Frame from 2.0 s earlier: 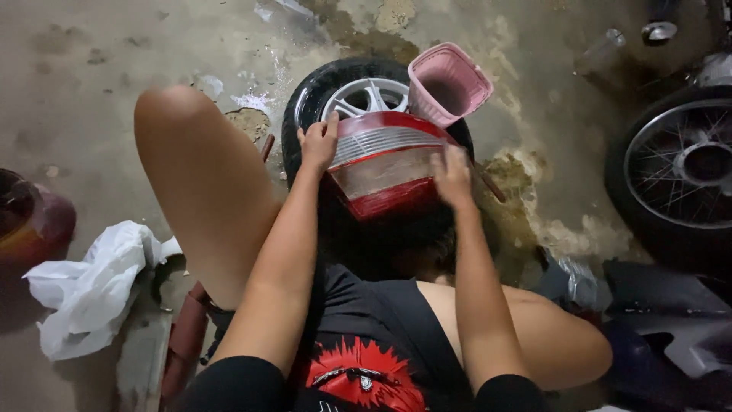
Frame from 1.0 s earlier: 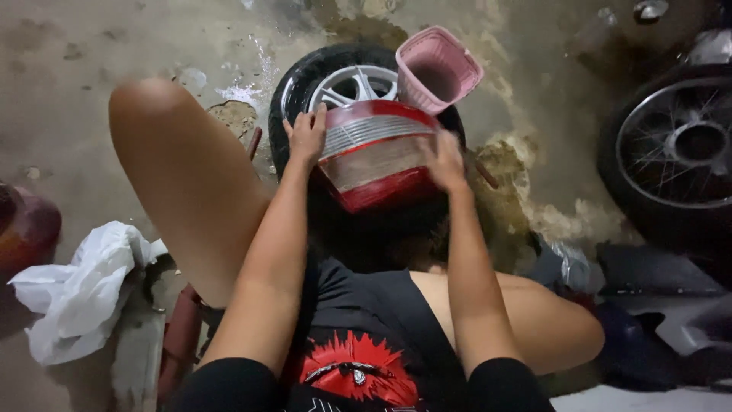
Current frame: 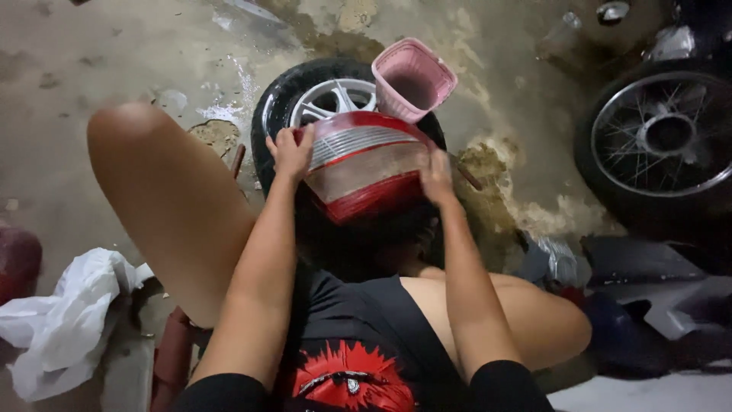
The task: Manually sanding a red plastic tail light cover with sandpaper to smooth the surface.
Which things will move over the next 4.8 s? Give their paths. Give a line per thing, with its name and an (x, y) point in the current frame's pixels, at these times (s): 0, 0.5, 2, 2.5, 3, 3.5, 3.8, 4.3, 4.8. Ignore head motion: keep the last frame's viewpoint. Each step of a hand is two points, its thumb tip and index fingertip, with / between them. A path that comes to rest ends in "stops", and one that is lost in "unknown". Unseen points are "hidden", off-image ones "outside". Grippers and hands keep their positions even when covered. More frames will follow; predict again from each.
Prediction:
small dark piece of sandpaper: hidden hidden (346, 160) (321, 148) (369, 149) (366, 148) (364, 148) (361, 147) (320, 141)
left hand: (312, 128)/(297, 129) (315, 134)/(290, 130) (365, 184)/(349, 168) (368, 155)/(330, 142) (396, 185)/(383, 148) (362, 163)/(348, 130) (357, 160)/(342, 131) (383, 178)/(371, 143) (331, 145)/(297, 126)
right hand: (418, 160)/(428, 146) (314, 226)/(320, 178) (318, 223)/(318, 188) (373, 194)/(380, 200) (404, 152)/(415, 141) (402, 153)/(411, 142) (402, 155)/(410, 143) (401, 153)/(410, 142) (401, 149)/(409, 139)

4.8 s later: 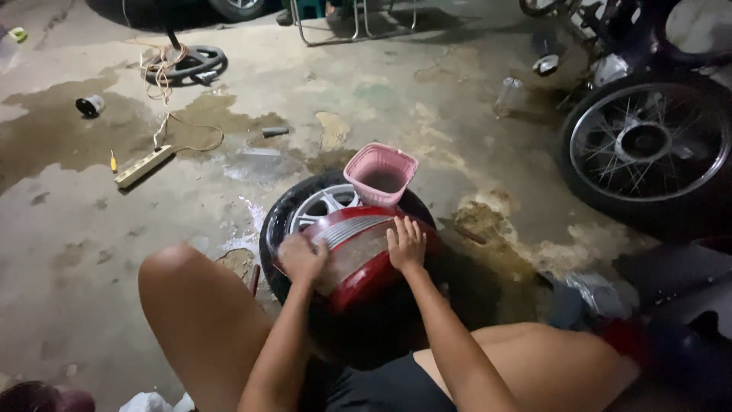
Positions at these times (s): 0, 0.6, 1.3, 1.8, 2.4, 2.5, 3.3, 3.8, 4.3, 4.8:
small dark piece of sandpaper: (317, 240) (281, 245) (278, 243) (278, 245) (277, 248) (277, 248) (272, 255) (305, 234) (339, 244) (313, 244)
left hand: (326, 241)/(295, 233) (308, 234)/(282, 235) (307, 231)/(279, 234) (337, 237)/(309, 226) (337, 232)/(310, 222) (308, 229)/(280, 232) (302, 234)/(273, 244) (337, 238)/(309, 224) (378, 263)/(348, 237) (348, 251)/(311, 236)

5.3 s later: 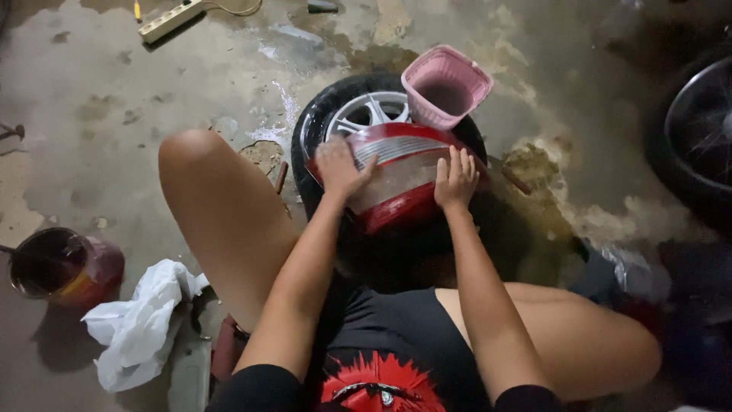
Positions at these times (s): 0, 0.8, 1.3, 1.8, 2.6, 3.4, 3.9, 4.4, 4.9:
small dark piece of sandpaper: (333, 150) (383, 151) (384, 148) (392, 153) (404, 162) hidden hidden (368, 161) (376, 159)
left hand: (380, 156)/(342, 132) (413, 184)/(397, 143) (413, 182)/(397, 138) (413, 178)/(393, 141) (429, 195)/(420, 156) (363, 157)/(339, 142) (375, 164)/(343, 146) (402, 178)/(373, 149) (414, 183)/(384, 148)

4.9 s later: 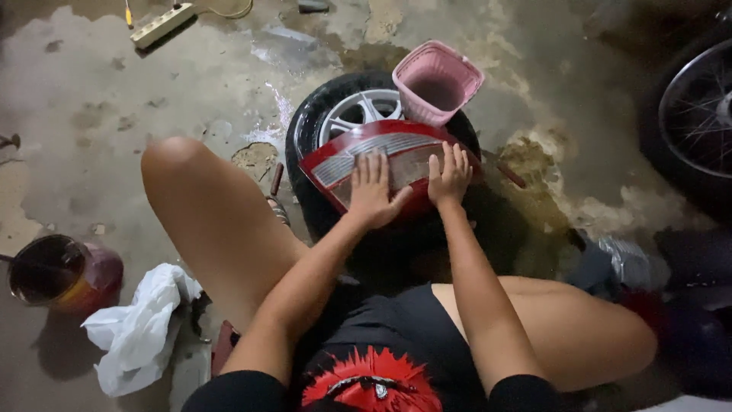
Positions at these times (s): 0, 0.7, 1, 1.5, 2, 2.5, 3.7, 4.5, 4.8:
small dark piece of sandpaper: (369, 162) hidden hidden hidden hidden (301, 164) (311, 165) (353, 171) (322, 159)
left hand: (408, 186)/(378, 151) (391, 174)/(365, 145) (391, 169)/(359, 140) (394, 166)/(363, 138) (377, 157)/(343, 129) (338, 151)/(302, 151) (346, 151)/(310, 151) (400, 183)/(358, 164) (363, 159)/(323, 153)

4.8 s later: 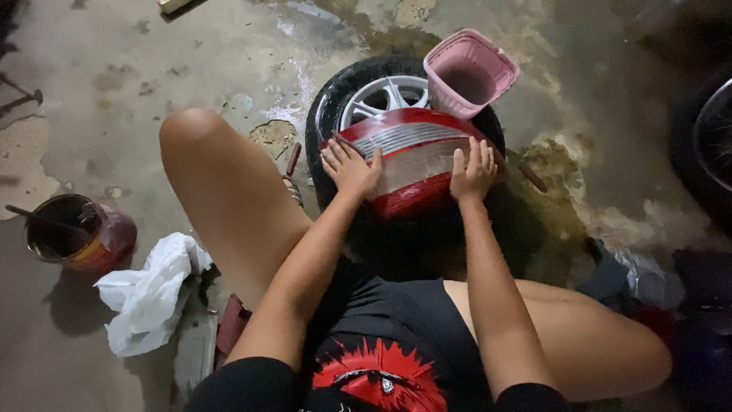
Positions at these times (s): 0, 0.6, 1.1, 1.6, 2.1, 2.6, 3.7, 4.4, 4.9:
small dark piece of sandpaper: (341, 149) (356, 190) (349, 163) (371, 159) (382, 134) (410, 148) (473, 159) (479, 151) (443, 163)
left hand: (383, 152)/(343, 142) (407, 201)/(362, 182) (401, 187)/(355, 158) (416, 190)/(374, 152) (424, 166)/(389, 132) (413, 209)/(416, 163) (358, 126)/(350, 121) (363, 147)/(347, 134) (351, 139)/(345, 135)
right hand: (457, 150)/(470, 137) (456, 150)/(470, 136) (455, 150)/(468, 136) (455, 148)/(469, 135) (454, 149)/(469, 135) (401, 151)/(402, 131) (441, 164)/(458, 154) (459, 153)/(468, 144) (418, 176)/(421, 171)

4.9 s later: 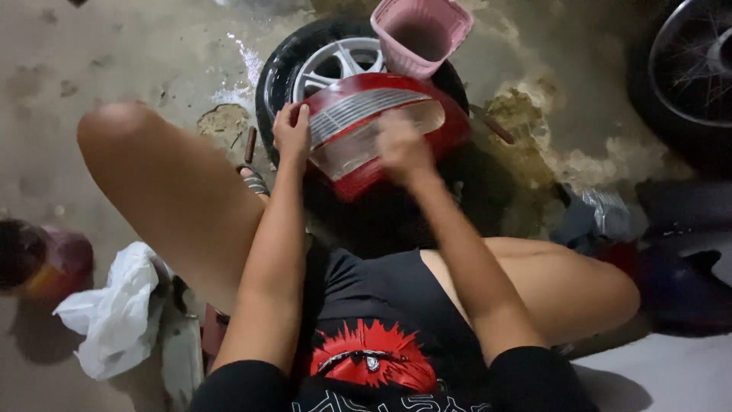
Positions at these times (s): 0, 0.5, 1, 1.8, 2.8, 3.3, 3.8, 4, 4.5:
small dark piece of sandpaper: (403, 120) (368, 137) (330, 155) hidden hidden (443, 126) hidden hidden hidden
red plastic tail light cover: (379, 132) (374, 122) (377, 134) (375, 128) (372, 136) (373, 141) stops
left hand: (306, 106)/(300, 103) (281, 93)/(299, 92) (276, 100)/(303, 96) (297, 112)/(293, 97) (281, 104)/(297, 104) (321, 121)/(302, 106) (313, 115)/(300, 110) (317, 118)/(302, 112) (309, 115)/(302, 110)
right hand: (380, 136)/(383, 131) (337, 163)/(330, 142) (321, 175)/(319, 157) (423, 116)/(419, 106) (336, 171)/(330, 149) (422, 128)/(430, 113) (405, 133)/(410, 117) (407, 140)/(416, 119) (391, 146)/(395, 127)

